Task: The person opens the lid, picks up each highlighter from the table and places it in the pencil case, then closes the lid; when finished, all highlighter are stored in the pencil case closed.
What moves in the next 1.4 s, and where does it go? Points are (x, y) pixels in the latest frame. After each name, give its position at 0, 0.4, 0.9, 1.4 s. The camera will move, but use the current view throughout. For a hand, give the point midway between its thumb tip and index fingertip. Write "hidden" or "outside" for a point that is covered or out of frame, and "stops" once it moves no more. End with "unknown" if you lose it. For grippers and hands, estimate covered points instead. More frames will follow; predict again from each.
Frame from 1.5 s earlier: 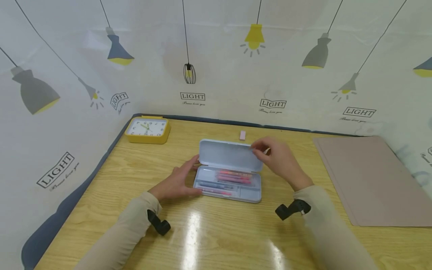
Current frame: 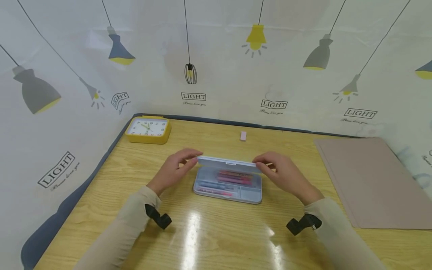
left hand: (201, 155) (203, 160) (205, 181) (207, 186)
right hand: (252, 163) (252, 167) (250, 185) (250, 189)

